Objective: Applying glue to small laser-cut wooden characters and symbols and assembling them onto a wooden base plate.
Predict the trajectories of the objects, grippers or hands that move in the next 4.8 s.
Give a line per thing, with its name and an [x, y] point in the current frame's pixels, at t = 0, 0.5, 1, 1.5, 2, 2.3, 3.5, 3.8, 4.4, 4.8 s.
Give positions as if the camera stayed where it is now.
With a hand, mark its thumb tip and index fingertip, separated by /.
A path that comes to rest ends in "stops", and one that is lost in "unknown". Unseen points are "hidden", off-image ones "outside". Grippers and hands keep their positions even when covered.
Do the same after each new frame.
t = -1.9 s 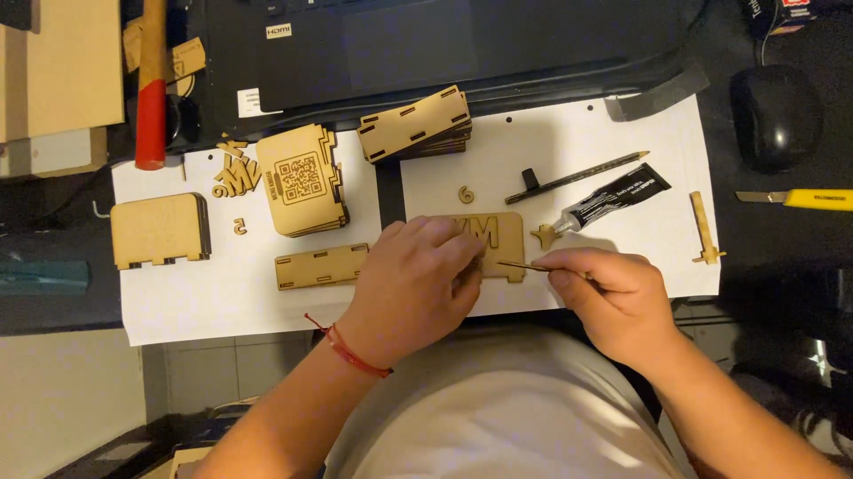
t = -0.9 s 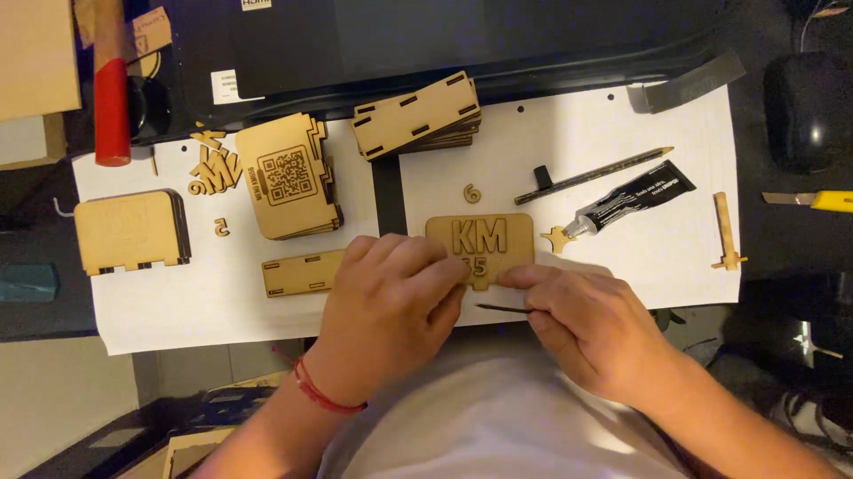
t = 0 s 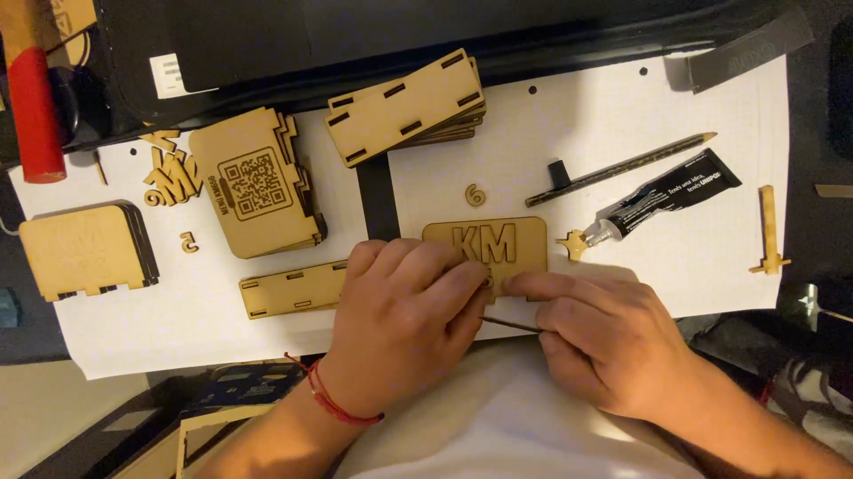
thin wooden applicator stick: [520, 326] [520, 325] [520, 325] [537, 348] [521, 349] [509, 339] [509, 330] [509, 330] [501, 336] [496, 331]
left hand: [486, 281]/[477, 284] [487, 281]/[481, 279] [485, 279]/[477, 280] [432, 279]/[450, 276] [452, 299]/[452, 295] [456, 303]/[453, 309] [462, 319]/[459, 327] [461, 319]/[457, 332] [421, 311]/[424, 312] [411, 311]/[418, 311]
right hand: [548, 324]/[543, 331] [550, 324]/[542, 332] [548, 325]/[543, 330] [561, 336]/[564, 347] [549, 340]/[550, 352] [540, 332]/[544, 345] [539, 329]/[539, 331] [535, 326]/[535, 328] [530, 328]/[534, 336] [526, 324]/[524, 327]

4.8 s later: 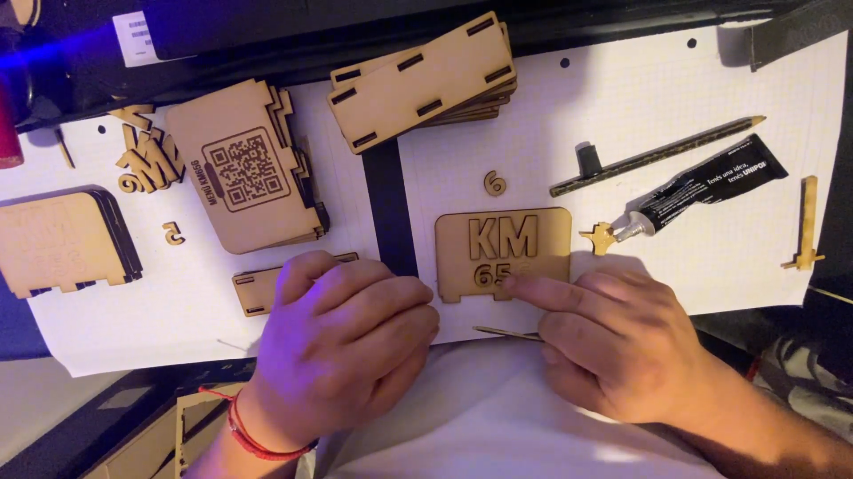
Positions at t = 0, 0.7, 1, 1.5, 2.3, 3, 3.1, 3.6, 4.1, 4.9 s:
thin wooden applicator stick: [516, 335] [518, 336] [510, 330] [723, 321] [680, 325] [650, 344] [663, 331] [632, 284] stops
left hand: [427, 321]/[434, 319] [429, 323]/[429, 318] [429, 320]/[433, 316] [435, 345]/[423, 358] [673, 178]/[627, 207] [502, 188]/[488, 210] [548, 200]/[528, 230] [699, 214]/[685, 202] [688, 200]/[693, 198] [693, 205]/[693, 196]
right hand: [550, 330]/[546, 332] [558, 330]/[559, 337] [548, 323]/[542, 330] [749, 340]/[731, 328] [705, 363]/[699, 342] [670, 379]/[664, 349] [680, 367]/[675, 331] [652, 318]/[641, 296] stops

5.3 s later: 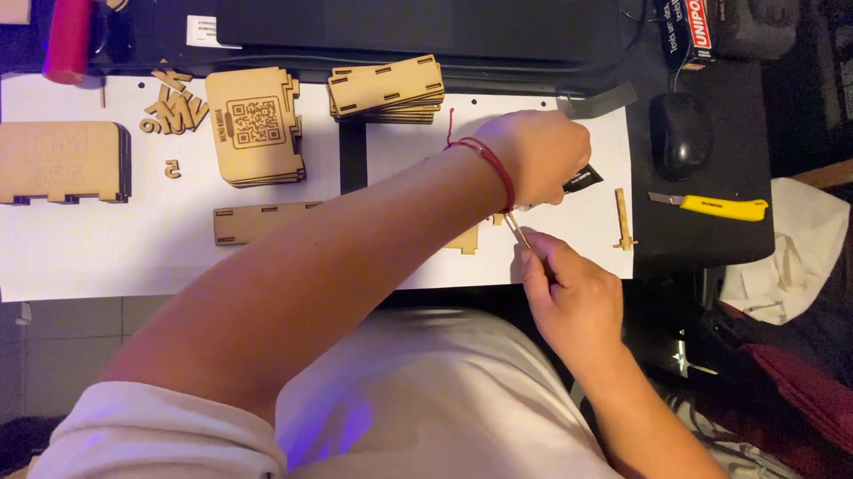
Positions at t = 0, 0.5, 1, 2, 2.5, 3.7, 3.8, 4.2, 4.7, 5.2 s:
thin wooden applicator stick: [520, 236] [538, 233] [581, 214] [589, 274] [638, 285] [620, 299] [630, 298] [625, 300] [621, 298] [636, 306]
small wooden number 6: hidden hidden hidden [538, 249] [599, 296] [596, 287] [596, 289] [594, 284] [592, 286] [584, 284]
left hand: [553, 194]/[548, 187] [592, 119]/[536, 141] [428, 169]/[406, 182] [538, 255]/[547, 232] [588, 298]/[610, 273] [581, 306]/[586, 266] [583, 307]/[591, 263] [573, 299]/[586, 261] [575, 300]/[582, 264] [571, 299]/[580, 257]
right hand: [532, 253]/[530, 242] [552, 260]/[547, 240] [591, 245]/[587, 223] [614, 297]/[616, 279] [678, 296]/[678, 289] [658, 321]/[649, 302] [667, 316]/[655, 300] [671, 324]/[656, 308] [661, 322]/[647, 304] [682, 329]/[675, 313]

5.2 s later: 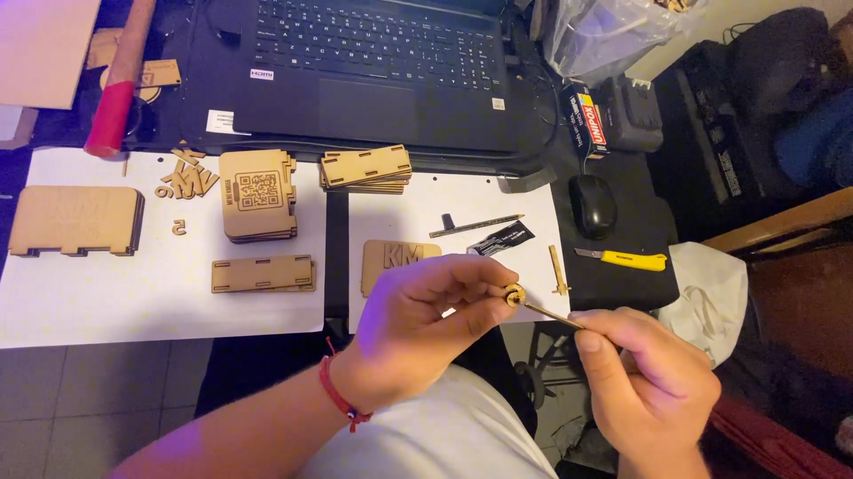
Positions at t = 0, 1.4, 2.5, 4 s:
thin wooden applicator stick: [554, 317] [591, 337] [559, 306] [549, 308]
right hand: [585, 330]/[580, 319] [625, 344]/[616, 332] [591, 316]/[583, 305] [580, 315]/[572, 308]

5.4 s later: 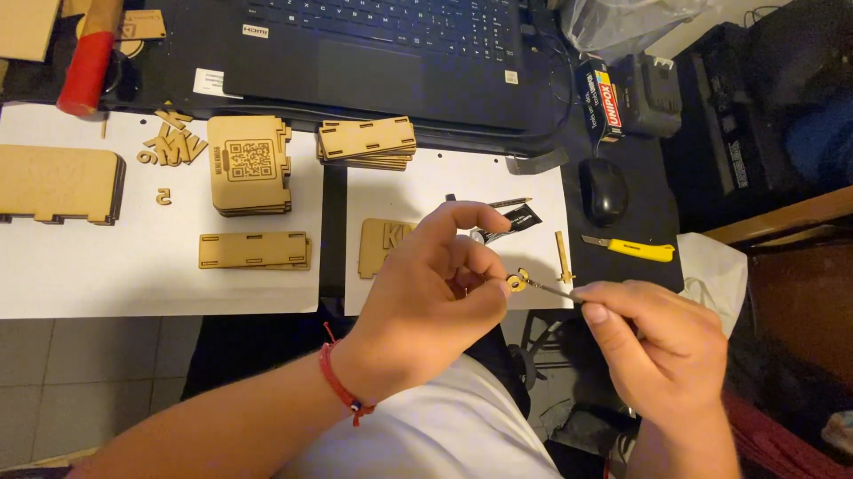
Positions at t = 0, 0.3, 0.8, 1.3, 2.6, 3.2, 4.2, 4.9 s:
thin wooden applicator stick: [558, 293] [557, 293] [555, 281] [571, 271] [556, 305] [561, 300] [555, 300] [548, 302]
left hand: [494, 289]/[505, 237] [492, 285]/[501, 234] [492, 287]/[504, 237] [495, 283]/[509, 253] [512, 289]/[523, 261] [513, 289]/[523, 264] [506, 286]/[514, 258] [504, 286]/[514, 258]
right hand: [592, 303]/[580, 298] [592, 305]/[583, 298] [585, 291]/[575, 287] [600, 285]/[594, 278] [582, 319]/[576, 307] [590, 317]/[579, 307] [586, 314]/[575, 307] [581, 315]/[566, 308]

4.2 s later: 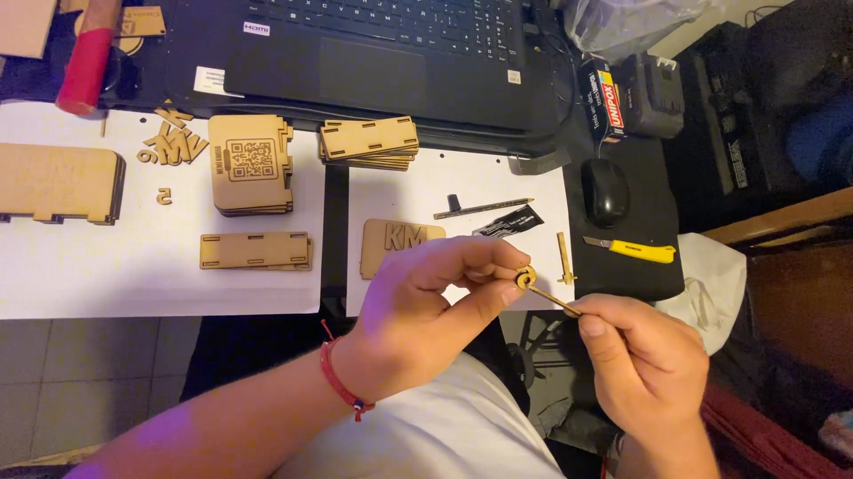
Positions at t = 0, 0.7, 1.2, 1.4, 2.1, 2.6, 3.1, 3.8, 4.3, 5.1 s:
thin wooden applicator stick: [557, 302] [551, 304] [561, 296] [561, 291] [547, 298] [565, 297] [521, 289] [475, 279] [471, 278] [460, 293]
small wooden number 6: [525, 277] [524, 277] [522, 278] [518, 279] [510, 283] [495, 273] [385, 252] hidden hidden [428, 250]
left hand: [510, 289]/[518, 261] [507, 289]/[518, 261] [507, 290]/[516, 263] [505, 290]/[515, 263] [498, 288]/[515, 268] [483, 281]/[496, 256] [377, 257]/[379, 243] [433, 262]/[430, 254] [430, 266]/[431, 253] [411, 257]/[412, 255]
right hand: [589, 317]/[578, 309] [584, 318]/[569, 310] [591, 312]/[576, 309] [593, 308]/[576, 308] [577, 309]/[561, 311] [591, 308]/[570, 308] [539, 297]/[527, 303] [496, 282]/[484, 283] [491, 281]/[480, 285] [478, 288]/[469, 290]

